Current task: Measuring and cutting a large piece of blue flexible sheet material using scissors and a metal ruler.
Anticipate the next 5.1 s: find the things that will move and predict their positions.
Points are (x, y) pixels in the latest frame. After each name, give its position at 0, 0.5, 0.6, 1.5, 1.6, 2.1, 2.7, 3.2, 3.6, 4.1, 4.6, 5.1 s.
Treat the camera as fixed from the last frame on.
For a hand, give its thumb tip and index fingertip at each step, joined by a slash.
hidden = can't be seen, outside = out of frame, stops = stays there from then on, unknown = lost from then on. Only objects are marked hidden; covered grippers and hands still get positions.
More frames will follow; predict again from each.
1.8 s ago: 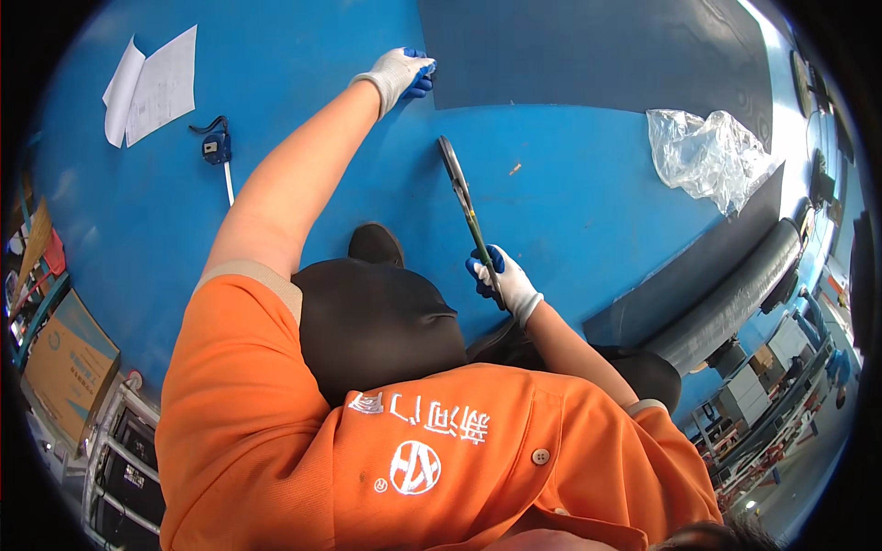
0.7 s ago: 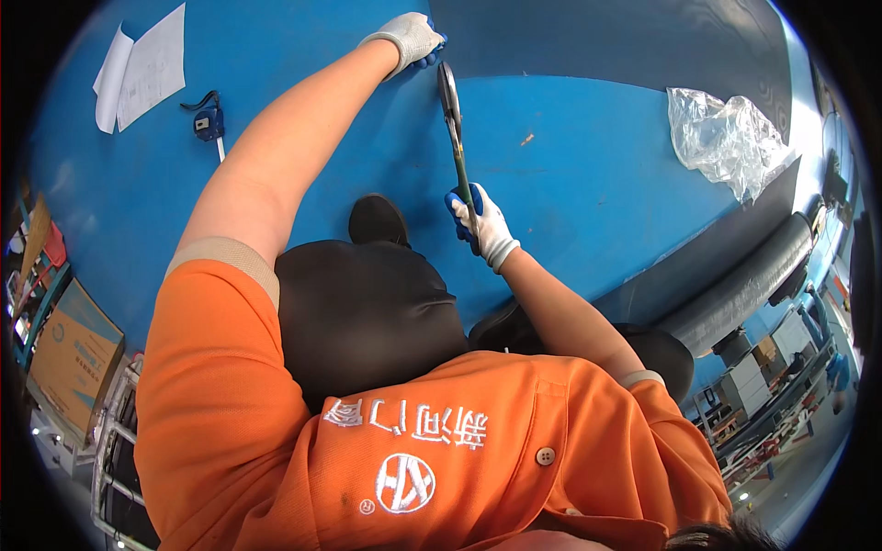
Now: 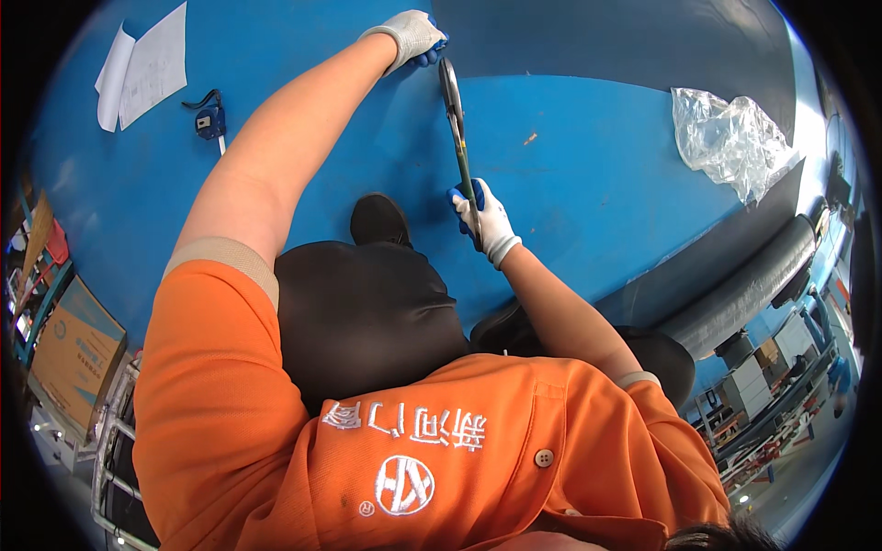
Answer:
large green-handled shears: (460, 141) (461, 136) (460, 135) (458, 110) (458, 107) (460, 109) (457, 90) (465, 121) (465, 102) (458, 81) (460, 80) (460, 67)
left hand: (446, 36)/(437, 47) (440, 4)/(420, 5) (441, 4)/(419, 6) (414, 77)/(412, 85) (413, 78)/(412, 85) (416, 79)/(416, 87) (419, 83)/(418, 88) (437, 69)/(438, 72) (435, 68)/(442, 70) (443, 66)/(449, 68) (448, 60)/(454, 58) (447, 57)/(454, 59)
right hand: (452, 197)/(458, 196) (454, 193)/(459, 195) (454, 192)/(460, 194) (450, 163)/(454, 167) (451, 161)/(455, 165) (450, 158)/(459, 163) (444, 137)/(454, 150) (469, 163)/(467, 176) (476, 140)/(463, 156) (452, 120)/(458, 135) (448, 127)/(461, 138) (451, 107)/(455, 114)

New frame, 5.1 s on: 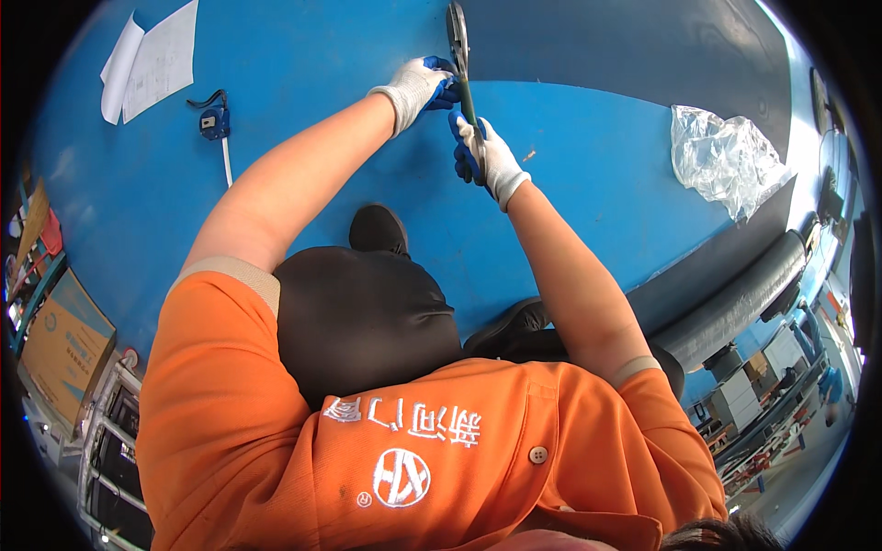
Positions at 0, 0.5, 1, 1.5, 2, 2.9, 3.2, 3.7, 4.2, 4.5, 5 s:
large green-handled shears: (464, 83) (467, 83) (468, 68) (472, 70) (480, 70) (481, 72) (482, 72) (480, 64) (479, 59) (479, 58) (477, 48)
left hand: (452, 72)/(459, 73) (452, 74)/(460, 76) (454, 75)/(463, 75) (460, 77)/(468, 76) (476, 70)/(477, 75) (476, 96)/(482, 101) (479, 100)/(481, 105) (485, 108)/(484, 113) (481, 109)/(482, 117) (483, 106)/(484, 117) (486, 115)/(483, 125)
right hand: (453, 121)/(457, 129) (450, 125)/(458, 137) (456, 102)/(459, 114) (456, 106)/(465, 121) (476, 106)/(471, 126) (474, 106)/(475, 119) (470, 107)/(476, 120) (470, 98)/(479, 118) (464, 97)/(475, 112) (470, 89)/(473, 109) (468, 80)/(475, 101)

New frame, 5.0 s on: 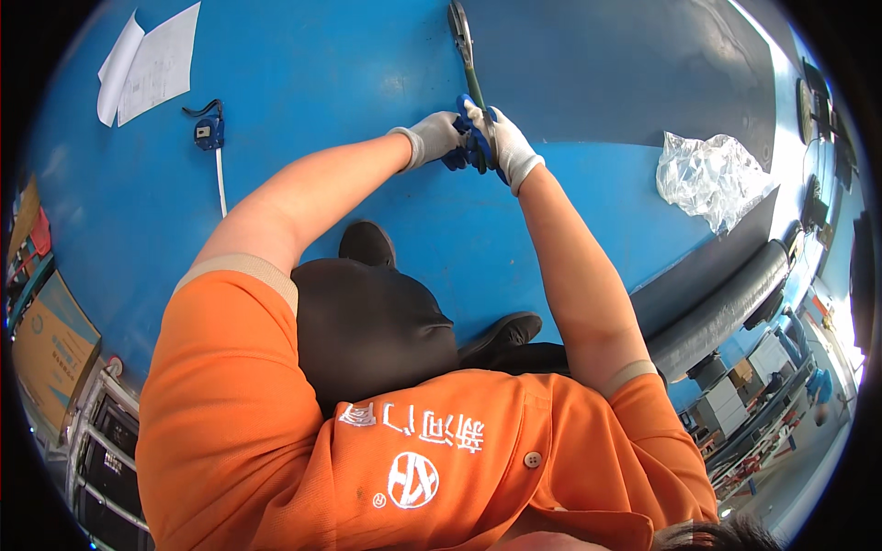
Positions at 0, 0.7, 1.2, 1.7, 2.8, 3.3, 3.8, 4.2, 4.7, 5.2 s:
large green-handled shears: (470, 70) (468, 61) (468, 66) (465, 61) (488, 112) (476, 108) (477, 102) (477, 91) (475, 78) (481, 98)
dark flexible mesh sheet: (612, 62) (611, 62) (612, 63) (610, 65) (627, 60) (627, 60) (590, 64) (618, 67) stops
left hand: (476, 136)/(472, 146) (477, 151)/(476, 159) (476, 153)/(474, 161) (475, 169)/(475, 172) (469, 131)/(458, 117) (441, 122)/(442, 126) (475, 147)/(478, 151) (485, 154)/(483, 158) (485, 157)/(483, 159) (484, 177)/(486, 170)
right hand: (460, 102)/(465, 122) (459, 92)/(462, 112) (455, 97)/(468, 111) (452, 91)/(460, 108) (501, 154)/(484, 170) (463, 160)/(473, 147) (475, 140)/(477, 148) (482, 129)/(475, 138) (478, 111)/(478, 129) (488, 150)/(479, 146)

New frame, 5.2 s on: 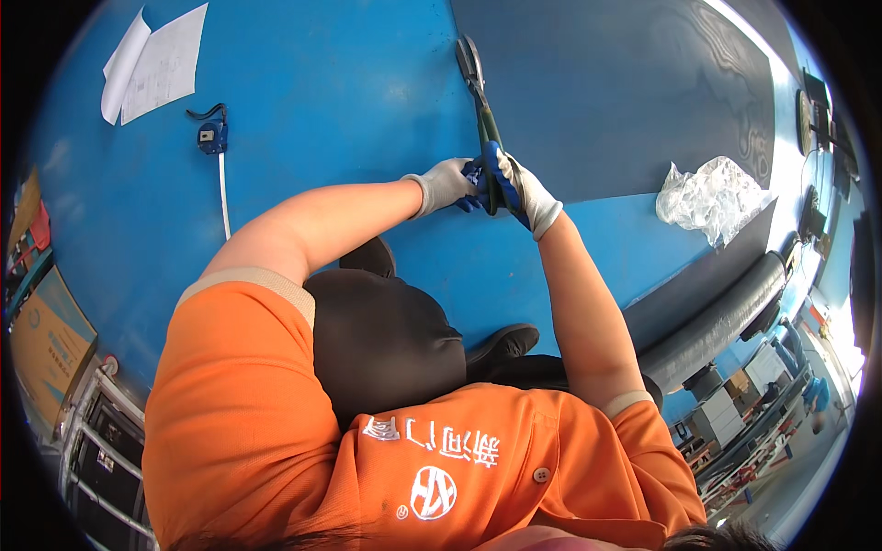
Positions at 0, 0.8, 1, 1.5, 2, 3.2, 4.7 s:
large green-handled shears: (484, 110) (483, 96) (483, 95) (485, 95) (484, 97) (475, 84) (463, 71)
left hand: (485, 190)/(487, 183) (487, 202)/(488, 190) (494, 197)/(491, 195) (495, 189)/(494, 194) (496, 191)/(494, 196) (493, 204)/(489, 202) (489, 221)/(484, 220)
right hand: (490, 163)/(481, 159) (492, 129)/(474, 148) (488, 125)/(474, 144) (476, 131)/(479, 141) (475, 138)/(483, 149) (463, 117)/(472, 134) (452, 102)/(462, 121)

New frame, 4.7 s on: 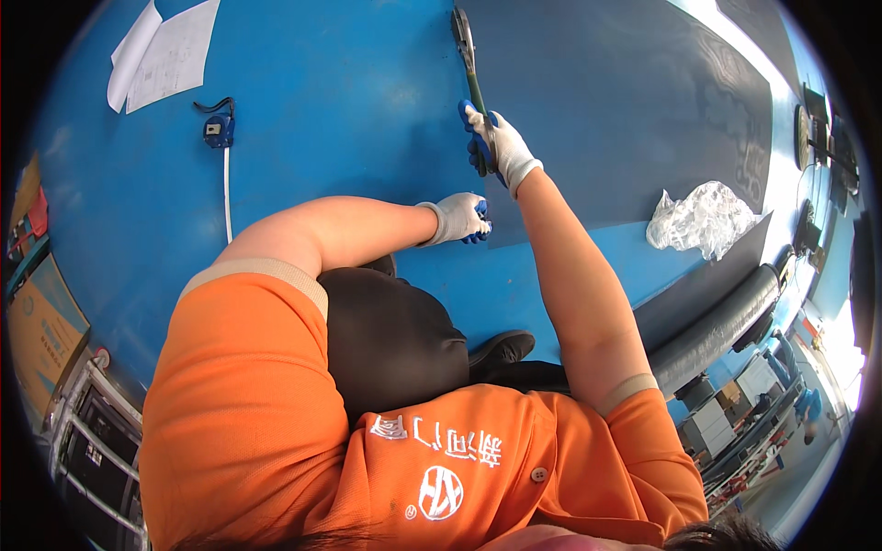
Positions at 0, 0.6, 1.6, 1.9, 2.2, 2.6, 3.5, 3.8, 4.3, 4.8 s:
large green-handled shears: (473, 79) (469, 77) (462, 63) (461, 67) (460, 69) (459, 72) (456, 63) (454, 60) (453, 61) (450, 52)
left hand: (490, 228)/(485, 226) (489, 235)/(483, 231) (480, 247)/(476, 236) (488, 215)/(482, 212) (490, 196)/(480, 197) (492, 205)/(484, 203) (491, 211)/(484, 210) (488, 215)/(480, 212) (488, 221)/(477, 209) (485, 223)/(474, 214)
right hand: (460, 109)/(469, 128) (456, 106)/(466, 127) (449, 89)/(458, 113) (446, 95)/(459, 117) unknown

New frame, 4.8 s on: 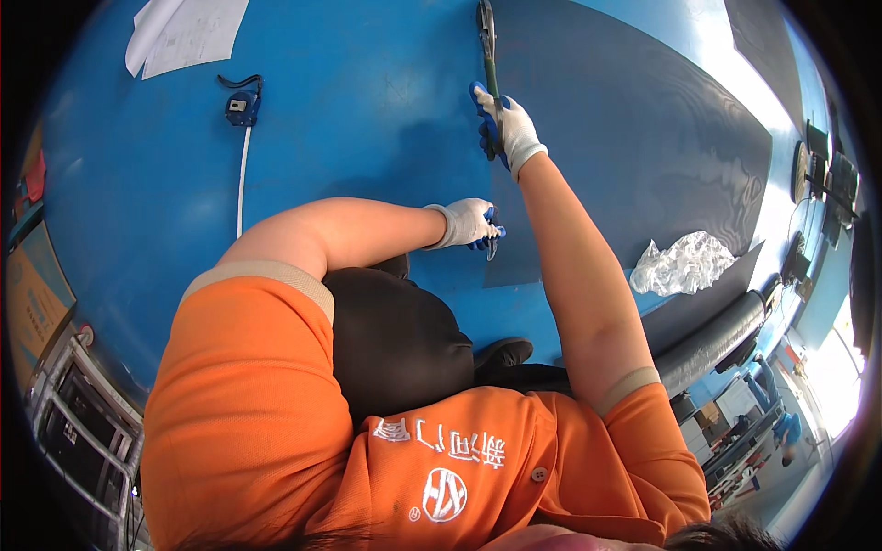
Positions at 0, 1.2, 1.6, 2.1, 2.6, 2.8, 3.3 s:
large green-handled shears: (491, 63) (486, 51) (486, 49) (486, 43) (484, 40) (486, 50) (639, 182)
dark flexible mesh sheet: (628, 139) (627, 136) (625, 138) (626, 137) (625, 135) (624, 142) (628, 113)
left hand: (501, 232)/(489, 222) (497, 239)/(485, 235) (494, 243)/(482, 238) (489, 242)/(477, 237) (488, 240)/(476, 236) (487, 234)/(478, 231) (465, 122)/(462, 127)
right hand: (471, 86)/(479, 112) (467, 73)/(474, 98) (465, 69)/(476, 95) (466, 55)/(475, 84) (464, 63)/(475, 85) (476, 71)/(476, 96) (610, 222)/(616, 216)

